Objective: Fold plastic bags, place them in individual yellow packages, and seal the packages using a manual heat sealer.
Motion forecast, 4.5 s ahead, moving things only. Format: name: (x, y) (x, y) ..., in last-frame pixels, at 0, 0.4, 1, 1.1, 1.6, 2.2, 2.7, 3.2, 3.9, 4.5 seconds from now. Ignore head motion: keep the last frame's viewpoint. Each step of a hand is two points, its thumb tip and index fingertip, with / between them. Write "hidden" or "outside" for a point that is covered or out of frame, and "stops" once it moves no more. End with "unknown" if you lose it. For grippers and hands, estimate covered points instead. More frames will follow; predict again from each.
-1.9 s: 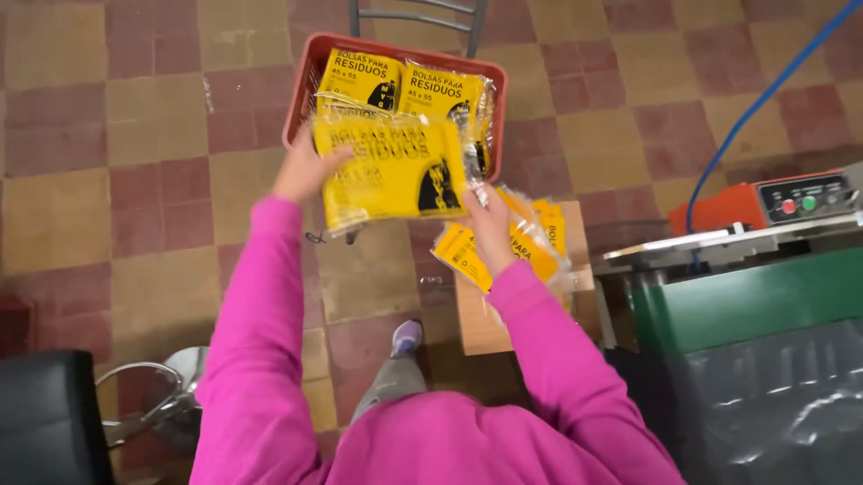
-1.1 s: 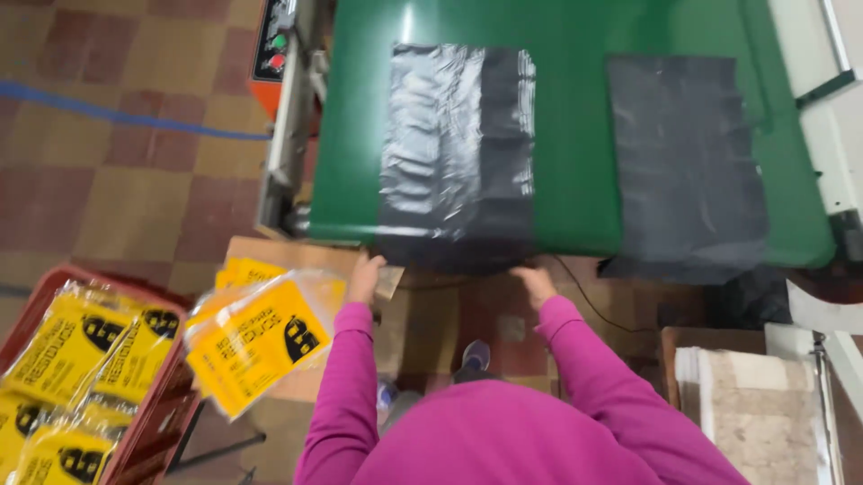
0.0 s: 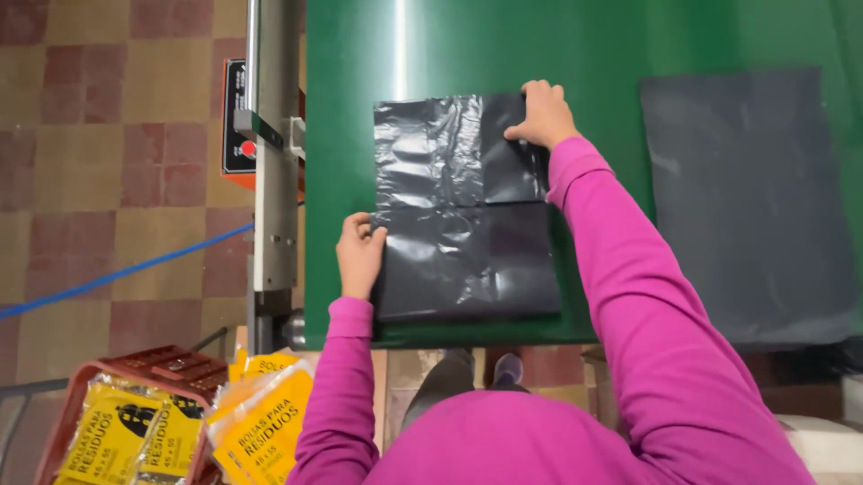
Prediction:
black plastic bag stack: (465, 207) (455, 205) (477, 271) (481, 264) (481, 270) (534, 264) (516, 258) stops
black plastic bag stack: (748, 205) (748, 205) (748, 205) (748, 205) (748, 205) (748, 205) (748, 205) (761, 195) (704, 180) (725, 229)
left hand: (384, 229)/(369, 217) (391, 211)/(381, 211) (416, 221)/(408, 200) (467, 250)/(463, 207) (413, 328)/(414, 303) (483, 244)/(461, 241) (678, 355)/(729, 335) (687, 254)/(676, 261) (675, 183)/(658, 182) (650, 191)/(646, 201)
right hand: (505, 129)/(524, 86) (508, 136)/(515, 118) (512, 304)/(518, 272) (461, 260)/(468, 222) (507, 286)/(525, 241) (556, 301)/(544, 295) (763, 362)/(717, 321) (852, 258)/(825, 232) (800, 94)/(805, 85) outside/(855, 250)

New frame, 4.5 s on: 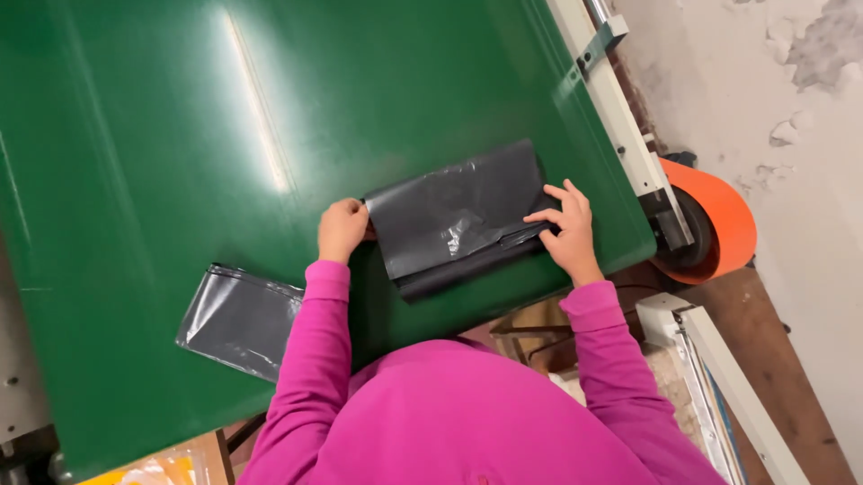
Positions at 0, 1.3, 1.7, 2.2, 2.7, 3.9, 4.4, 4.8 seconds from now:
black plastic bag stack: (458, 220) (505, 227) (520, 228) (414, 237) (443, 229) (483, 334) (426, 321) (403, 320)
yellow printed package: outside outside outside outside outside (350, 233) (328, 234) (312, 227)
left hand: (370, 209)/(374, 218) (458, 190)/(459, 230) (489, 203)/(472, 180) (296, 408)/(289, 397) outside (398, 264)/(391, 257) (408, 275)/(391, 253) (393, 257)/(376, 237)
right hand: (548, 233)/(530, 219) (525, 283)/(528, 296) (564, 244)/(600, 223) (407, 233)/(417, 229) (436, 249)/(452, 233) (507, 330)/(499, 308) (443, 310)/(439, 290) (410, 303)/(412, 285)

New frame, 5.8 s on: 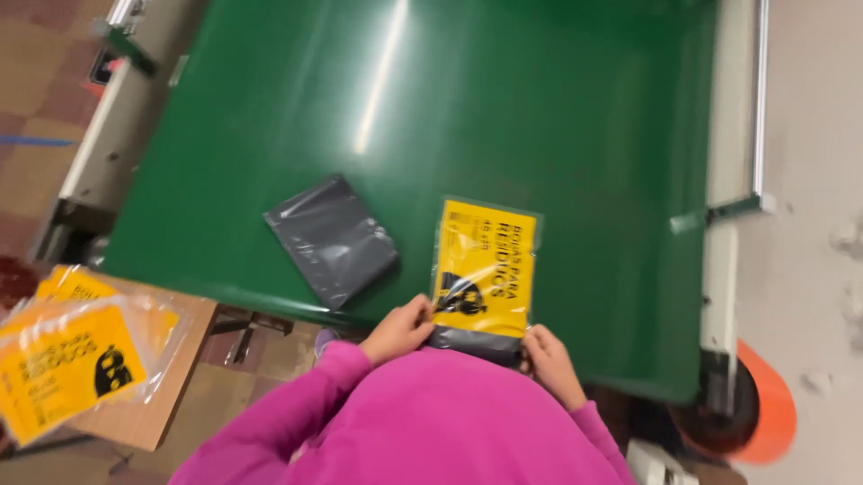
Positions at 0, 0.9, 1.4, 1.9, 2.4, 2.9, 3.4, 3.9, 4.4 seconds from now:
black plastic bag stack: (332, 241) (326, 250) (357, 245) (349, 247) (349, 256) (398, 313) (414, 310) (363, 303) (362, 284)
yellow printed package: (485, 272) (498, 255) stops
yellow printed package: (67, 366) (67, 366) (64, 368) (57, 365) (80, 364) (253, 195) (346, 178) (349, 169) (360, 176)
left hand: (434, 311)/(428, 304) (202, 268)/(195, 264) (121, 351)/(110, 355) (116, 348)/(108, 350) (63, 367)/(78, 367) (311, 218)/(306, 216) (356, 237)/(354, 235) (373, 247)/(370, 220) (315, 230)/(304, 217)
right hand: (526, 328)/(525, 340) (320, 242)/(326, 221) (349, 239)/(358, 234) (343, 240)/(348, 233) (347, 246)/(357, 240) (415, 306)/(416, 286) (436, 308)/(440, 290) (385, 294)/(393, 274) (406, 249)/(415, 248)

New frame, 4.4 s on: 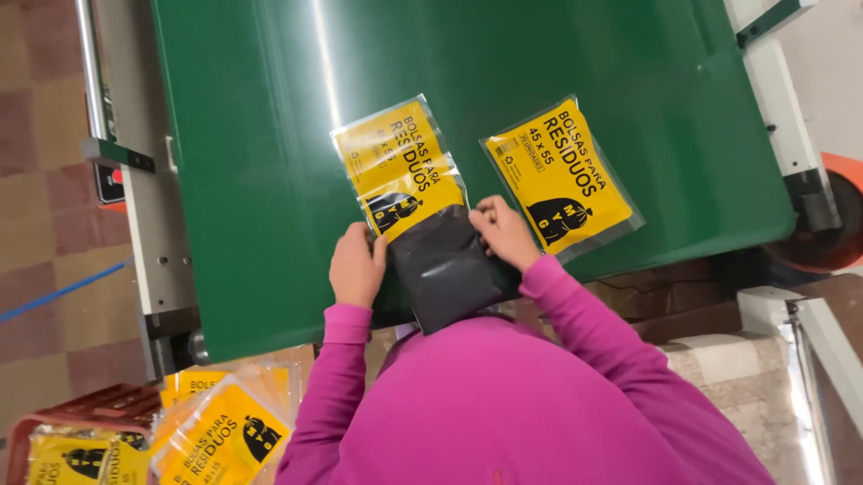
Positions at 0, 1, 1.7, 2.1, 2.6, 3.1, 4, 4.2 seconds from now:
yellow printed package: (561, 178) (561, 178) (575, 170) (602, 198) (624, 407) (667, 453) (727, 474) (728, 482)
yellow printed package: (399, 168) (565, 126) (576, 164) (597, 211) (610, 427) (680, 469) (770, 462) (766, 440)
left hand: (384, 238)/(369, 231) (478, 189)/(475, 176) (598, 197)/(578, 156) (560, 205)/(543, 165) (552, 320)/(592, 290) (636, 414)/(707, 353) (788, 415)/(774, 407) (786, 398)/(772, 391)
right hand: (473, 217)/(478, 212) (623, 126)/(620, 143) (625, 191)/(629, 196) (662, 189)/(654, 161) (679, 388)/(672, 356) (723, 429)/(705, 403) outside outside

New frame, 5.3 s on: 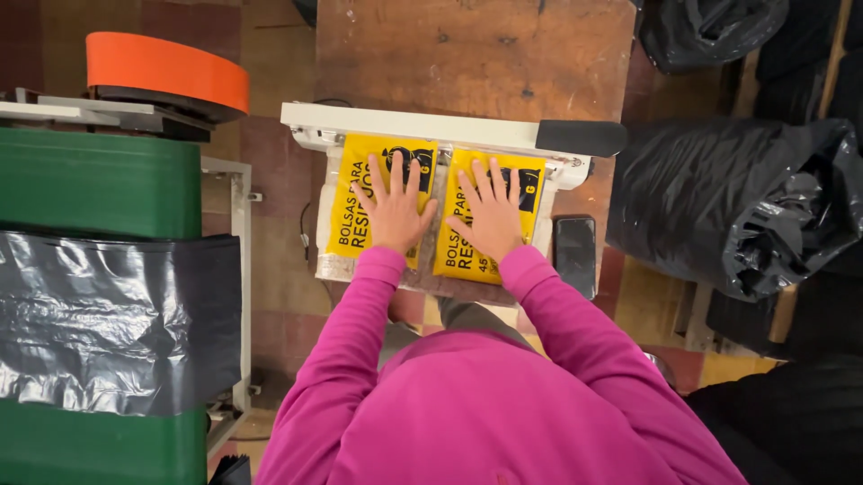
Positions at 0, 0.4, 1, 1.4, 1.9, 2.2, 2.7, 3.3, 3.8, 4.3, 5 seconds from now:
white heat sealer lever: (453, 128) (453, 128) (432, 136) (430, 133) (425, 137) (424, 132) (424, 138) (426, 132) (430, 135) (433, 133) (441, 137)
left hand: (434, 202)/(413, 161) (450, 209)/(430, 165) (498, 226)/(493, 179) (498, 225)/(491, 179) (461, 196)/(455, 179) (421, 180)/(379, 152) (415, 197)/(353, 174) (410, 218)/(347, 204) (511, 227)/(470, 181) (487, 250)/(457, 204) (399, 194)/(345, 182)
right hand: (446, 219)/(462, 171) (447, 210)/(456, 169) (493, 132)/(513, 127) (489, 132)/(509, 124) (486, 139)/(505, 133) (486, 137)/(506, 131) (486, 140)/(505, 132) (486, 140)/(508, 134) (487, 137)/(510, 130) stops

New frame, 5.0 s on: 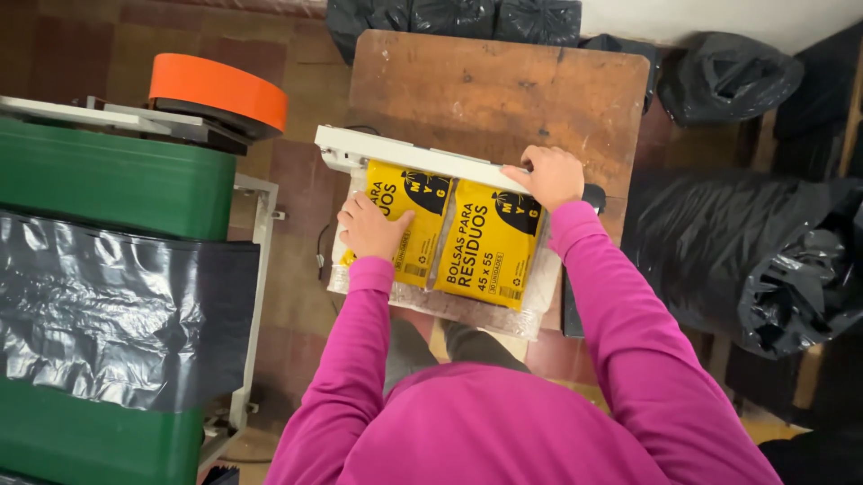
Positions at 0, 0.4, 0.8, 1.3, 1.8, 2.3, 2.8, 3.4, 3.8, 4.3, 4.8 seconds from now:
yellow printed package: (488, 244) (488, 244) (484, 253) (491, 237) (356, 313) outside outside hidden hidden hidden hidden
yellow printed package: (398, 225) (406, 226) (411, 225) (416, 238) (257, 433) outside outside hidden hidden hidden hidden
white heat sealer lever: (456, 164) (455, 163) (458, 157) (463, 143) (463, 143) hidden hidden hidden hidden hidden hidden
black plastic bag stack: (119, 310) (119, 310) (119, 310) (119, 310) (119, 310) (119, 310) (119, 310) outside outside outside outside
left hand: (412, 214)/(362, 198) (406, 213)/(360, 198) (400, 219)/(370, 210) (399, 245)/(383, 234) (282, 448)/(264, 442) outside outside outside outside outside outside
right hand: (504, 168)/(526, 165) (504, 173)/(526, 170) (504, 217)/(513, 196) (505, 237)/(505, 220) (360, 305)/(345, 302) outside outside (237, 448)/(239, 412) outside outside outside

